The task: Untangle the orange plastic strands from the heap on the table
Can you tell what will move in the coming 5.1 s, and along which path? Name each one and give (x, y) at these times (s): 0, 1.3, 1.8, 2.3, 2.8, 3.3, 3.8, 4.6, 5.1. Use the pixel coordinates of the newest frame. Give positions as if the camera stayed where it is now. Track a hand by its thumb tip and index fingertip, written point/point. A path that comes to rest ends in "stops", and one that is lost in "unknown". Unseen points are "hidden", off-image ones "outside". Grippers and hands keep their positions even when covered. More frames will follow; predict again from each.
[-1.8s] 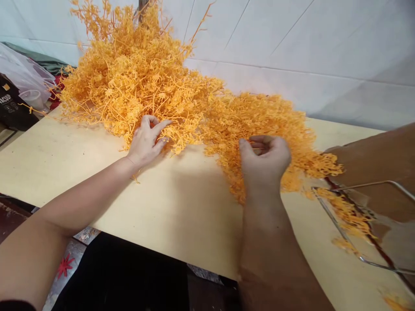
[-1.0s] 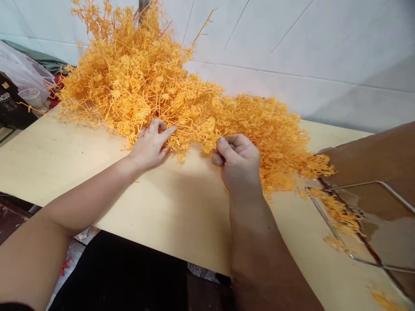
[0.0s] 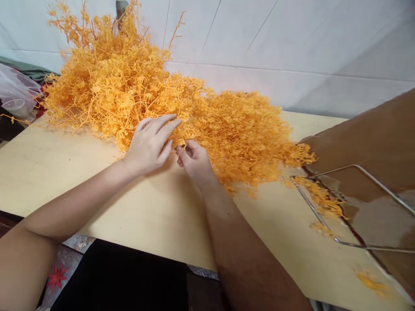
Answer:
large tangled heap of orange plastic strands: (118, 83) (121, 83) (120, 84) (118, 84) (117, 86) (117, 87) (117, 85) (120, 91) (120, 91)
left hand: (172, 142)/(182, 125) (184, 137)/(172, 152) (178, 136)/(169, 147) (162, 126)/(165, 132) (173, 134)/(172, 139) (179, 140)/(174, 142) (174, 130)/(168, 140) (179, 156)/(174, 165) (181, 156)/(180, 166)
right hand: (174, 145)/(179, 150) (176, 140)/(188, 151) (168, 156)/(175, 164) (134, 188)/(145, 198) (177, 148)/(178, 158) (170, 154)/(184, 164) (233, 135)/(238, 139) (181, 141)/(181, 149) (201, 137)/(200, 146)

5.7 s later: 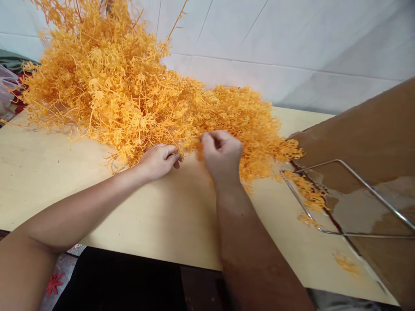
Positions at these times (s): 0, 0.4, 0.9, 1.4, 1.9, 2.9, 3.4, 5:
left hand: (179, 155)/(176, 167) (180, 155)/(173, 166) (179, 156)/(174, 167) (174, 147)/(178, 150) (170, 142)/(178, 141) (168, 148)/(170, 147) (171, 151)/(171, 155) unknown
right hand: (203, 137)/(201, 144) (180, 141)/(183, 153) (188, 135)/(189, 148) (172, 163)/(182, 178) (169, 160)/(178, 173) (158, 193)/(161, 204) (187, 147)/(187, 144) (174, 166)/(183, 174)

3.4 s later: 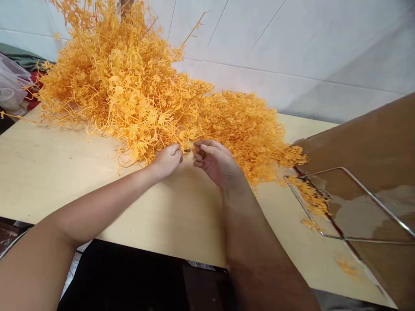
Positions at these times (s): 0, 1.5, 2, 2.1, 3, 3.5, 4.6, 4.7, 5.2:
large tangled heap of orange plastic strands: (124, 85) (125, 85) (126, 85) (125, 84) (124, 83) (126, 83) (117, 83) (116, 82) (115, 78)
right hand: (198, 148)/(197, 146) (187, 166)/(196, 174) (185, 160)/(192, 168) (184, 160)/(193, 168) (229, 150)/(227, 138) (194, 145)/(195, 148) (211, 146)/(211, 158) (199, 154)/(198, 164) (149, 193)/(144, 200)

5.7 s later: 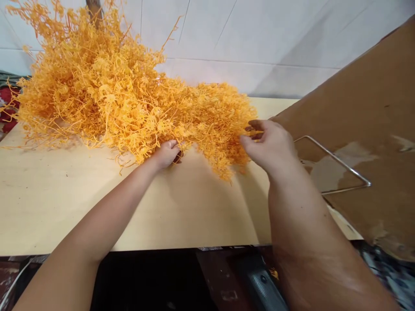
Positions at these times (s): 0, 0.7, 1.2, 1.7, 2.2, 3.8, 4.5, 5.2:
large tangled heap of orange plastic strands: (101, 86) (106, 87) (111, 84) (109, 88) (108, 91) hidden (111, 93) (109, 96)
left hand: (180, 149)/(184, 149) (182, 146)/(185, 149) (180, 152)/(187, 151) (183, 135)/(185, 142) (185, 137)/(187, 143) unknown

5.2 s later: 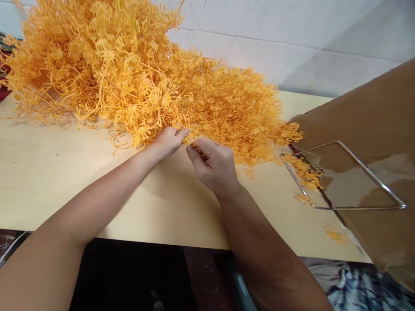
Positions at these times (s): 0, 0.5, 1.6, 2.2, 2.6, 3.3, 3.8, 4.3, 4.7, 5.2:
large tangled heap of orange plastic strands: (105, 67) (104, 64) (111, 69) (111, 66) (110, 64) (116, 70) (113, 71) (112, 74) (112, 69) (110, 70)
left hand: (190, 129)/(179, 141) (188, 124)/(182, 132) (194, 127)/(187, 138) (194, 130)/(190, 138) (194, 129)/(186, 136) (194, 130)/(184, 140) (192, 130)/(184, 142) (198, 137)/(182, 146) (194, 136)/(190, 146) (193, 126)/(182, 140)
right hand: (191, 147)/(202, 160) (180, 162)/(175, 170) (197, 140)/(200, 149) (191, 142)/(198, 158) (210, 135)/(209, 150) (186, 144)/(193, 152) (190, 151)/(194, 153) (224, 133)/(218, 134) (187, 132)/(190, 137) (156, 197)/(149, 206)

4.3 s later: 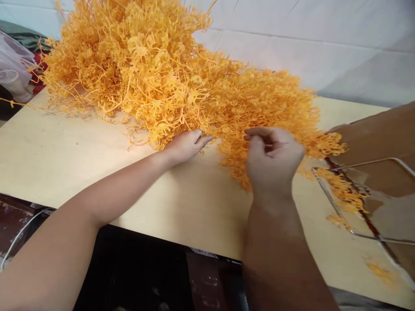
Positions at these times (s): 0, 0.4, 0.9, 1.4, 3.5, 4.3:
large tangled heap of orange plastic strands: (135, 69) (134, 64) (132, 65) (121, 60) (112, 64) (123, 65)
branched orange plastic sprig: hidden hidden hidden hidden (125, 154) (142, 138)
left hand: (215, 138)/(197, 146) (211, 136)/(206, 147) (212, 126)/(198, 140) (218, 138)/(196, 147) (116, 166)/(124, 159) (138, 125)/(127, 137)
right hand: (245, 134)/(239, 135) (204, 131)/(207, 136) (164, 190)/(157, 199) (253, 162)/(256, 152) (175, 136)/(177, 116) (191, 132)/(203, 105)

